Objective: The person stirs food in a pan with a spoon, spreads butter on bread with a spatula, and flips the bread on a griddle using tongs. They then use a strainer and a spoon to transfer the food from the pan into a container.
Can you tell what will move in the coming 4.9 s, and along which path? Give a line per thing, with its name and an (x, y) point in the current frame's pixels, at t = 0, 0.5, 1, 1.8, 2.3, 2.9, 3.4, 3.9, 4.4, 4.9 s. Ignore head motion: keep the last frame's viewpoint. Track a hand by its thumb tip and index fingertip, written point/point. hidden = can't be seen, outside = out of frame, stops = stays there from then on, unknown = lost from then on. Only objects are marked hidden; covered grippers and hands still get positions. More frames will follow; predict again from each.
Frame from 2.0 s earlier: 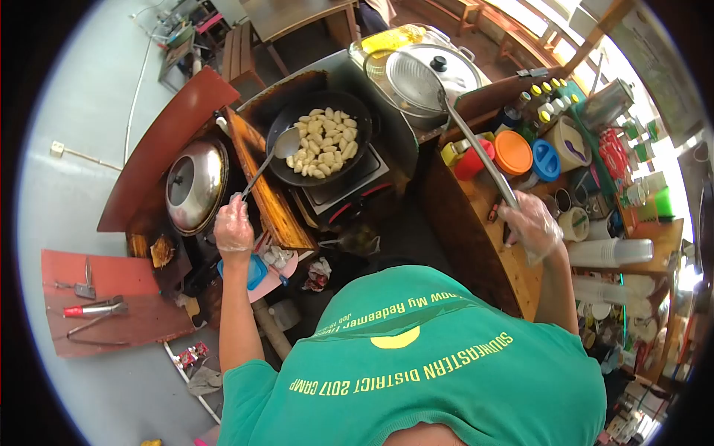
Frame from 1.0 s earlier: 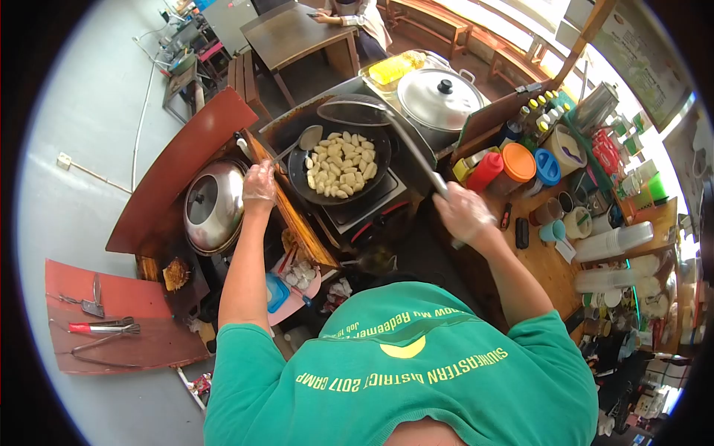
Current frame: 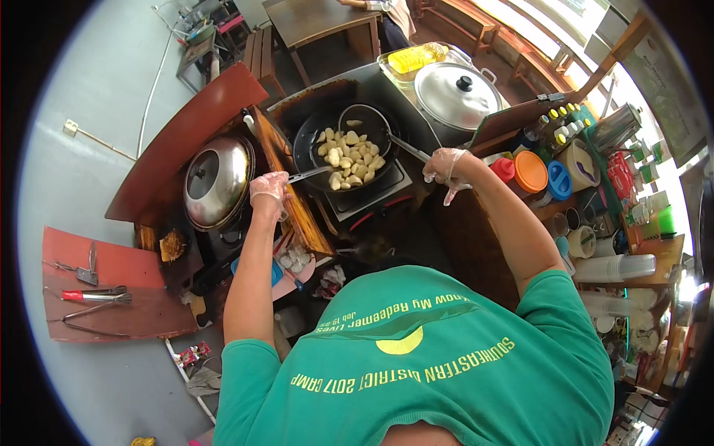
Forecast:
long metal cooking spoon: (309, 173) (314, 129) (297, 165) (306, 181) (320, 155) (298, 133) (300, 182) (304, 183) (311, 160) (288, 149)
long-handled wire strainer: (389, 136) (391, 139) (395, 137) (391, 144) (389, 151) (395, 137) (392, 148) (388, 153) (383, 158) (383, 152)
left hand: (287, 171)/(287, 170) (285, 140)/(284, 137) (271, 166)/(270, 166) (278, 179)/(282, 181) (293, 156)/(295, 159) (270, 140)/(272, 138) (268, 180)/(271, 184) (269, 181)/(273, 183) (276, 162)/(280, 166) (268, 158)/(267, 155)
right hand: (440, 194)/(436, 173) (430, 167)/(438, 166) (451, 208)/(443, 180) (442, 208)/(436, 189) (428, 179)/(424, 185) (440, 195)/(433, 177) (445, 215)/(435, 195) (426, 188)/(423, 193) (420, 183)/(418, 187) (422, 183)/(419, 185)

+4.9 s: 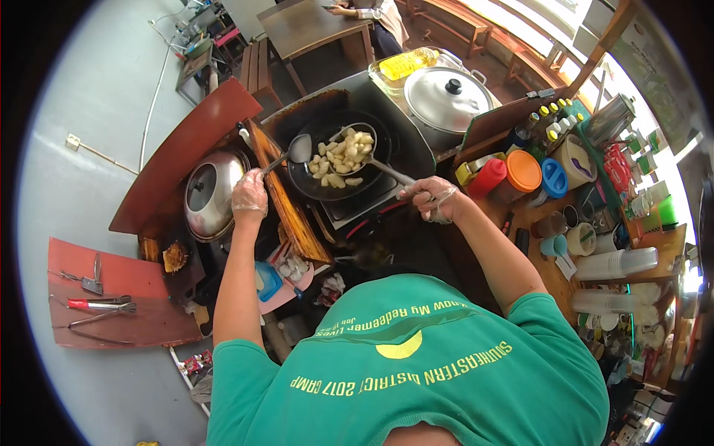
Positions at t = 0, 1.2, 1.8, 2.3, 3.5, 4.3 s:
long metal cooking spoon: (279, 161) (332, 189) (328, 172) (310, 173) (285, 151) (302, 202)
long-handled wire strainer: (369, 159) (374, 150) (388, 160) (386, 160) (366, 161) (365, 148)
pale fried food pieces: (345, 155) (349, 144) (365, 150) (360, 150) (342, 144) (338, 131)
left hand: (260, 170)/(259, 167) (320, 190)/(319, 194) (313, 182)/(315, 183) (294, 187)/(296, 187) (259, 180)/(261, 176) (273, 209)/(273, 209)
right hand: (410, 188)/(406, 191) (423, 185)/(417, 190) (438, 197)/(432, 202) (435, 194)/(430, 200) (421, 210)/(407, 208) (426, 193)/(410, 194)

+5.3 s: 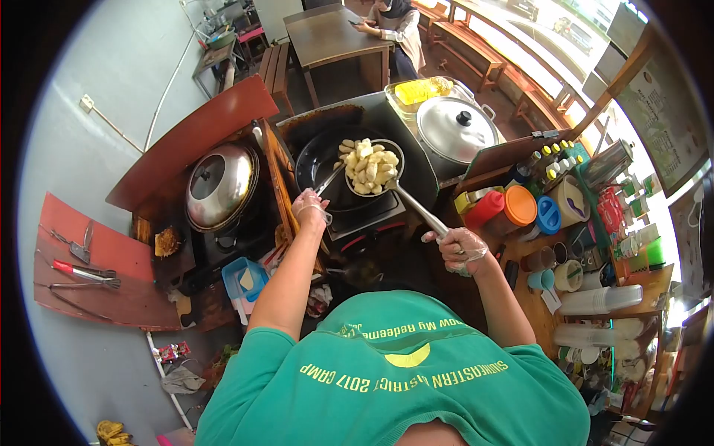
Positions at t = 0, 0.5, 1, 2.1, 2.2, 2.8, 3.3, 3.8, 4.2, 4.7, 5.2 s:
long metal cooking spoon: (328, 182) (314, 173) (313, 175) (301, 184) (308, 187) (320, 187) (306, 175) (301, 167) (320, 199) (348, 194) (346, 194)
long-handled wire strainer: (393, 184) (395, 180) (376, 184) (380, 170) (382, 168) (393, 172) (383, 176) (373, 180) (381, 171) (372, 165) (365, 166)
pale fried food pieces: (370, 165) (372, 162) (355, 165) (357, 153) (359, 149) (370, 153) (362, 159) (354, 161) (363, 153) (354, 145) (350, 143)
left hand: (310, 185)/(312, 188) (287, 183)/(290, 185) (283, 184)/(286, 185) (287, 197)/(286, 195) (292, 198)/(290, 198) (297, 198)/(299, 201) (281, 189)/(285, 190) (291, 203)/(287, 196) (314, 236)/(317, 224) (354, 231)/(356, 222) (353, 234)/(354, 221)
right hand: (445, 237)/(430, 235) (446, 236)/(431, 233) (419, 229)/(407, 228) (431, 221)/(416, 218) (433, 218)/(419, 216) (447, 222)/(433, 220) (429, 222)/(416, 219) (418, 226)/(406, 223) (427, 218)/(414, 215) (416, 211)/(402, 206) (403, 217)/(389, 212)

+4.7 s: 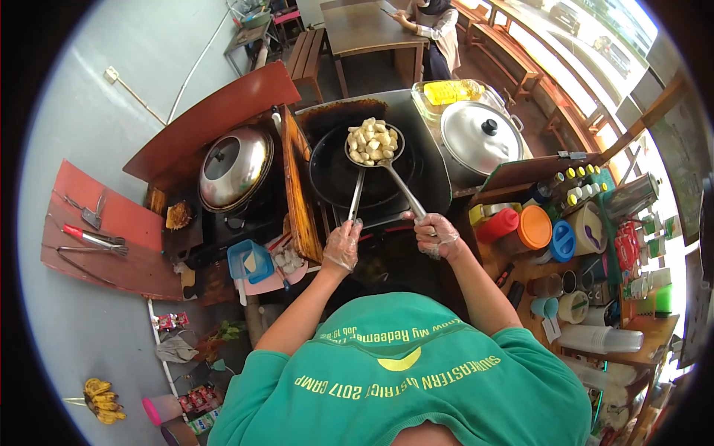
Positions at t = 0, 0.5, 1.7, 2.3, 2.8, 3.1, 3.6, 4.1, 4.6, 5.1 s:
long metal cooking spoon: (358, 192) (357, 191) (344, 203) (336, 210) stops
red-handled metal tongs: (94, 239) (94, 239) (94, 239) (94, 239) (92, 238) (87, 228) (174, 268) (174, 239) (179, 247) (167, 270)
left hand: (357, 232)/(360, 222) (357, 234)/(358, 221) (345, 257)/(341, 232) (122, 248)/(119, 244) (78, 233)/(78, 232) (74, 221)/(74, 221) (164, 284)/(168, 286) (166, 247)/(170, 253) (172, 252)/(175, 261) (157, 285)/(161, 294)
right hand: (423, 220)/(409, 213) (410, 224)/(396, 216) (395, 218)/(386, 218) (406, 235)/(393, 231) (336, 291)/(329, 294) (300, 323)/(302, 317) (201, 300)/(199, 297) (229, 309)/(228, 305) (217, 290)/(216, 286) (189, 279)/(195, 262)

